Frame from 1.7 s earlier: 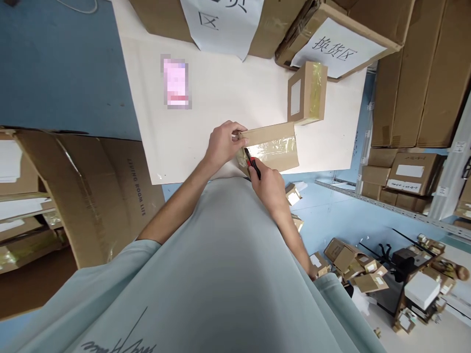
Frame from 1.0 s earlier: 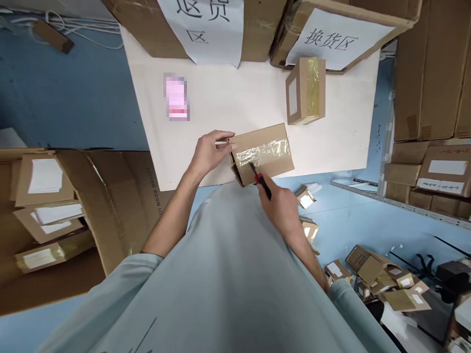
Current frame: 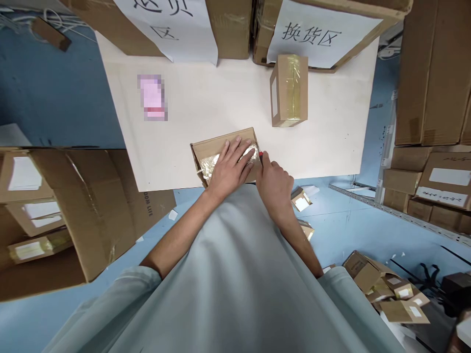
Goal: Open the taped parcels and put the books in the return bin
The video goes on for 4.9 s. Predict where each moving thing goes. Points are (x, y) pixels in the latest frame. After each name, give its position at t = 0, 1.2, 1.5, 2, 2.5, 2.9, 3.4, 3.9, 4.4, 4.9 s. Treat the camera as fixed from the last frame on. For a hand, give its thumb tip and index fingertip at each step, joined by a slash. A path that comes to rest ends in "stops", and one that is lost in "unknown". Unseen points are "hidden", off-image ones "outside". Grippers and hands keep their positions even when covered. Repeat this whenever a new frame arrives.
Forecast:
larger taped cardboard parcel: (227, 157) (199, 166) (197, 167) (235, 155) (233, 154) (234, 154) (236, 155) (239, 154) (229, 158) (208, 156)
red and black utility knife: (261, 157) (259, 162) (251, 165) (274, 155) (218, 162) (216, 160) (277, 157) (283, 157) (281, 162) (257, 158)
left hand: (253, 163)/(258, 151) (189, 181)/(192, 161) (174, 182)/(154, 156) (204, 161)/(203, 144) (206, 162)/(209, 149) (206, 161)/(209, 149) (206, 160)/(207, 149) (216, 160)/(208, 146) (218, 167)/(204, 145) (180, 169)/(163, 142)
right hand: (262, 166)/(264, 154) (255, 154)/(256, 159) (246, 155)/(249, 162) (269, 160)/(270, 158) (222, 166)/(223, 158) (224, 161)/(222, 154) (285, 159)/(279, 156) (283, 160)/(279, 157) (280, 161)/(277, 161) (254, 156)/(253, 157)

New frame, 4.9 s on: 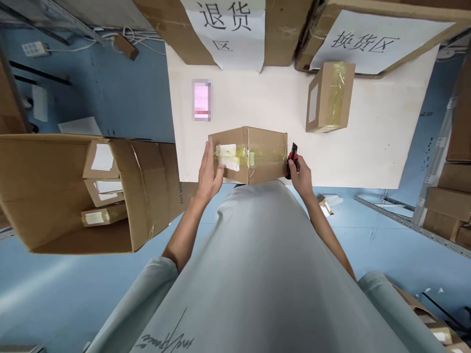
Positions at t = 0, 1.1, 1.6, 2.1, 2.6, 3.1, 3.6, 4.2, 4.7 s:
larger taped cardboard parcel: (248, 155) (261, 158) (259, 156) (259, 155) (262, 159) (260, 157) (261, 155) (267, 160) (262, 158)
red and black utility knife: (291, 161) (243, 179) (229, 172) (228, 172) (234, 188) (304, 178) (299, 164) (300, 184) (326, 163)
left hand: (224, 164)/(213, 139) (241, 146)/(245, 136) (240, 146)/(244, 136) (239, 146)/(243, 136) (239, 146)/(243, 136) (281, 159)/(287, 153) (288, 158)/(291, 157) (288, 160)/(291, 158) (256, 164)/(240, 145)
right hand: (290, 159)/(287, 160) (247, 182)/(254, 171) (235, 176)/(243, 169) (235, 177)/(243, 171) (240, 196)/(245, 187) (300, 183)/(303, 176) (297, 170)/(299, 160) (300, 194)/(300, 186) (320, 167)/(328, 160)

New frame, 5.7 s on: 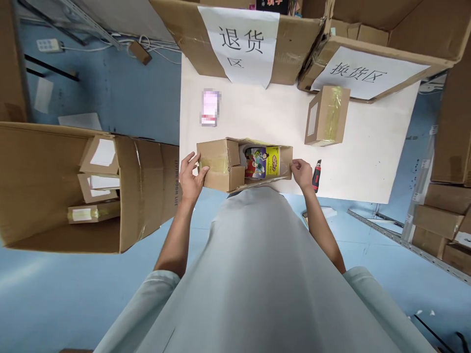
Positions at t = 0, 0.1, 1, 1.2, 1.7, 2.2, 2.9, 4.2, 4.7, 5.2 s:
larger taped cardboard parcel: (252, 164) (252, 163) (271, 164) (271, 165) (275, 168) (273, 166) (278, 161) (274, 173) stops
yellow and blue children's book: (263, 162) (263, 162) (263, 162) (263, 162) (282, 167) (287, 167) (327, 135) (299, 86) (308, 129) (290, 112)
left hand: (209, 167)/(200, 153) (209, 166)/(201, 153) (256, 166)/(251, 146) (254, 169)/(250, 151) (261, 176)/(256, 157) (259, 174)/(253, 157) (246, 154)/(243, 147) (300, 164)/(297, 129) (285, 149)/(278, 134) (294, 133)/(286, 123)
right hand: (292, 164)/(289, 162) (291, 164)/(289, 163) (312, 172)/(310, 167) (308, 173)/(304, 171) (293, 175)/(295, 177) (300, 173)/(298, 176) (374, 154)/(373, 147) (297, 118)/(296, 106) (353, 127)/(328, 122) (301, 134)/(302, 116)

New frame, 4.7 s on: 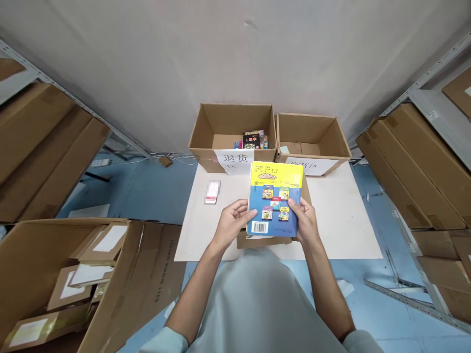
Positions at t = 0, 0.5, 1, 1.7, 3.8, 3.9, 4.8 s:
larger taped cardboard parcel: (265, 239) (265, 239) (265, 239) (265, 239) (265, 239) (265, 239) (263, 225)
yellow and blue children's book: (274, 200) (265, 193) (265, 193) (260, 206) (257, 219) (258, 183) (257, 136)
left hand: (259, 212)/(258, 205) (266, 203)/(263, 198) (252, 193)/(246, 181) (233, 184)/(233, 185) unknown
right hand: (288, 198)/(283, 195) (269, 203)/(272, 193) (274, 191)/(268, 191) (271, 187)/(265, 180) (267, 213)/(267, 212) (268, 178)/(268, 177) (291, 221)/(290, 223)

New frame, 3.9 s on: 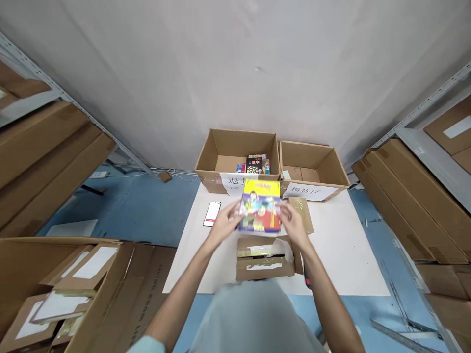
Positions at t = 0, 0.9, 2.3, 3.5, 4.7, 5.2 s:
larger taped cardboard parcel: (265, 259) (267, 256) outside hidden hidden hidden
yellow and blue children's book: (260, 206) (263, 162) stops
smaller taped cardboard parcel: (302, 214) (302, 214) (302, 214) (302, 214) (286, 230) (265, 255)
right hand: (276, 207)/(274, 205) (296, 251)/(294, 252) unknown

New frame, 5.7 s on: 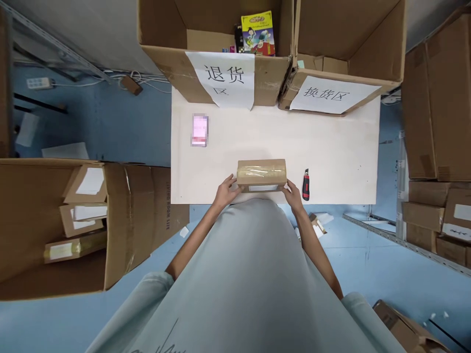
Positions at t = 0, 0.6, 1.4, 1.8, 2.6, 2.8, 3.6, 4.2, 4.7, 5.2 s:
smaller taped cardboard parcel: (261, 175) (256, 170) (261, 169) (259, 173) (263, 176) (263, 176) (269, 177) (244, 178) (259, 176) (264, 178)
left hand: (244, 187)/(242, 179) (235, 182)/(232, 173) (239, 176)/(232, 165) (233, 189)/(232, 177) (243, 179)/(243, 173) (244, 184)/(239, 175) (254, 189)/(254, 181) (226, 186)/(224, 184) (244, 187)/(239, 183) (247, 165)/(241, 166)

